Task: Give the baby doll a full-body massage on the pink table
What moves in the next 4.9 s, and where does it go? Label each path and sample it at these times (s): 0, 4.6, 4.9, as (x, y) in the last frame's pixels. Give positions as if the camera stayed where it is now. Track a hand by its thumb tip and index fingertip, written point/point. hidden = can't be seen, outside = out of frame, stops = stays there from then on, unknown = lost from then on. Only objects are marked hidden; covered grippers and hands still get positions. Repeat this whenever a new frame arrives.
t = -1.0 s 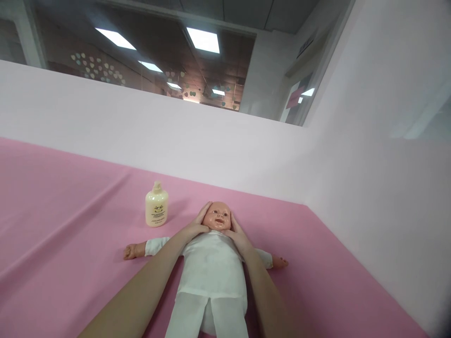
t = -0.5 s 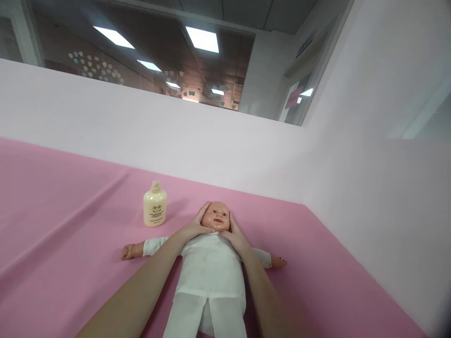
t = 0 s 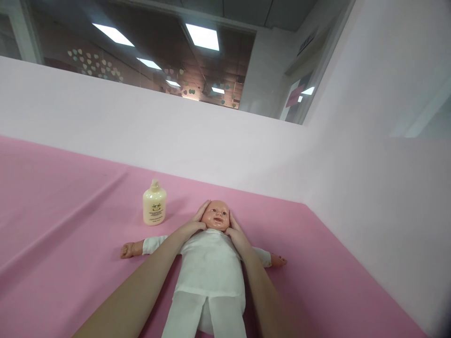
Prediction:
baby doll in white outfit: (211, 267) (205, 286) (205, 286)
left hand: (207, 229)/(209, 201) (220, 300)/(228, 294) (211, 287)/(211, 302)
right hand: (224, 232)/(228, 210) (188, 283)/(181, 270) (207, 253)/(201, 240)

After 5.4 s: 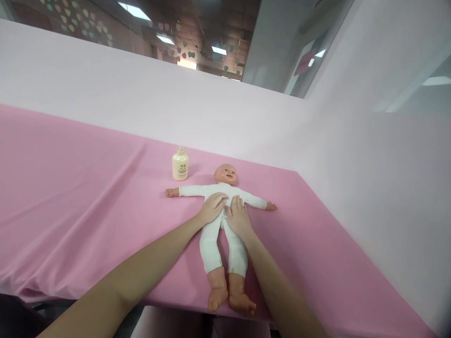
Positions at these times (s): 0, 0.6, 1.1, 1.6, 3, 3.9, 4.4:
left hand: (225, 199)/(230, 200) (220, 196)/(222, 188) (220, 198)/(222, 190) (217, 197)/(218, 189) (208, 198)/(209, 189) (248, 265)/(255, 263) (214, 196)/(217, 191)
right hand: (226, 207)/(232, 196) (222, 198)/(216, 190) (225, 200)/(233, 191) (226, 198)/(228, 187) (196, 249)/(189, 244) (239, 200)/(240, 193) (235, 201)/(233, 192)

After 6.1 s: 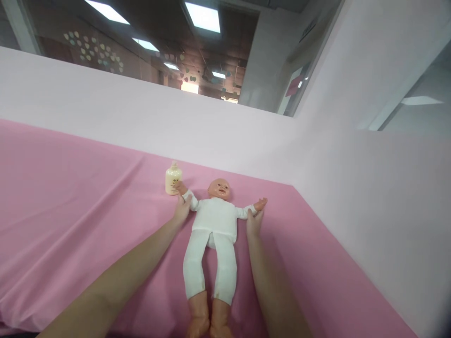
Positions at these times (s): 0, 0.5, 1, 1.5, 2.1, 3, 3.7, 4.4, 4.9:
left hand: (191, 193)/(189, 188) (205, 206)/(210, 198) (183, 189)/(179, 186) (176, 189)/(173, 186) (209, 207)/(214, 198) (184, 187)/(179, 181) (201, 197)/(199, 183) (202, 198)/(200, 185) (177, 189)/(177, 185)
right hand: (249, 207)/(261, 198) (237, 214)/(231, 203) (256, 207)/(267, 205) (259, 206)/(270, 202) (235, 212)/(229, 200) unknown

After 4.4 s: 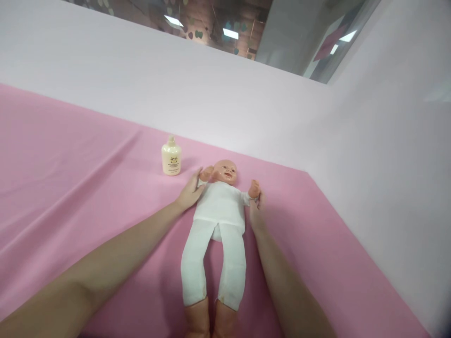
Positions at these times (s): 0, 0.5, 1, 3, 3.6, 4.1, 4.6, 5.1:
left hand: (205, 183)/(203, 167) (176, 170)/(177, 165) (190, 171)/(188, 161) (188, 171)/(187, 161) (212, 189)/(216, 178) (198, 176)/(198, 169) (178, 168)/(180, 163) (192, 172)/(186, 161)
right hand: (250, 198)/(253, 183) (267, 200)/(277, 193) (258, 196)/(268, 180) (260, 195)/(272, 181) (244, 199)/(241, 184) (249, 193)/(256, 181) (264, 197)/(272, 187) (255, 195)/(264, 179)

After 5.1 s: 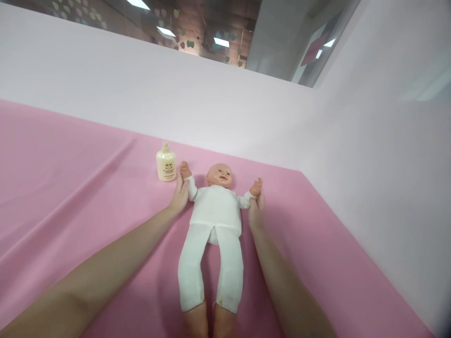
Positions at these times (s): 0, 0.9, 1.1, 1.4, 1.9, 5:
left hand: (187, 177)/(182, 166) (200, 186)/(198, 171) (191, 180)/(185, 166) (175, 179)/(167, 170) (183, 177)/(175, 166) (193, 183)/(192, 175)
right hand: (251, 196)/(259, 181) (246, 197)/(250, 183) (251, 196)/(258, 182) (259, 197)/(269, 192) (256, 197)/(268, 188) (247, 199)/(253, 184)

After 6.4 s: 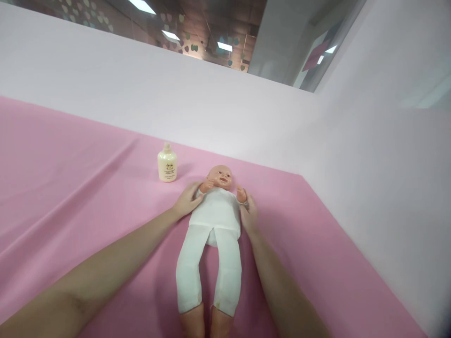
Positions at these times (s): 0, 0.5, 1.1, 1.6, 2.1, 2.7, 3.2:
left hand: (204, 194)/(206, 183) (205, 194)/(208, 184) (174, 177)/(175, 174) (188, 177)/(186, 169) (208, 196)/(213, 185) (187, 178)/(185, 170) (173, 178)/(173, 176)
right hand: (241, 204)/(240, 187) (240, 206)/(237, 189) (257, 202)/(272, 194) (253, 201)/(265, 186) (240, 207)/(234, 189) (248, 202)/(256, 185) (261, 204)/(269, 195)

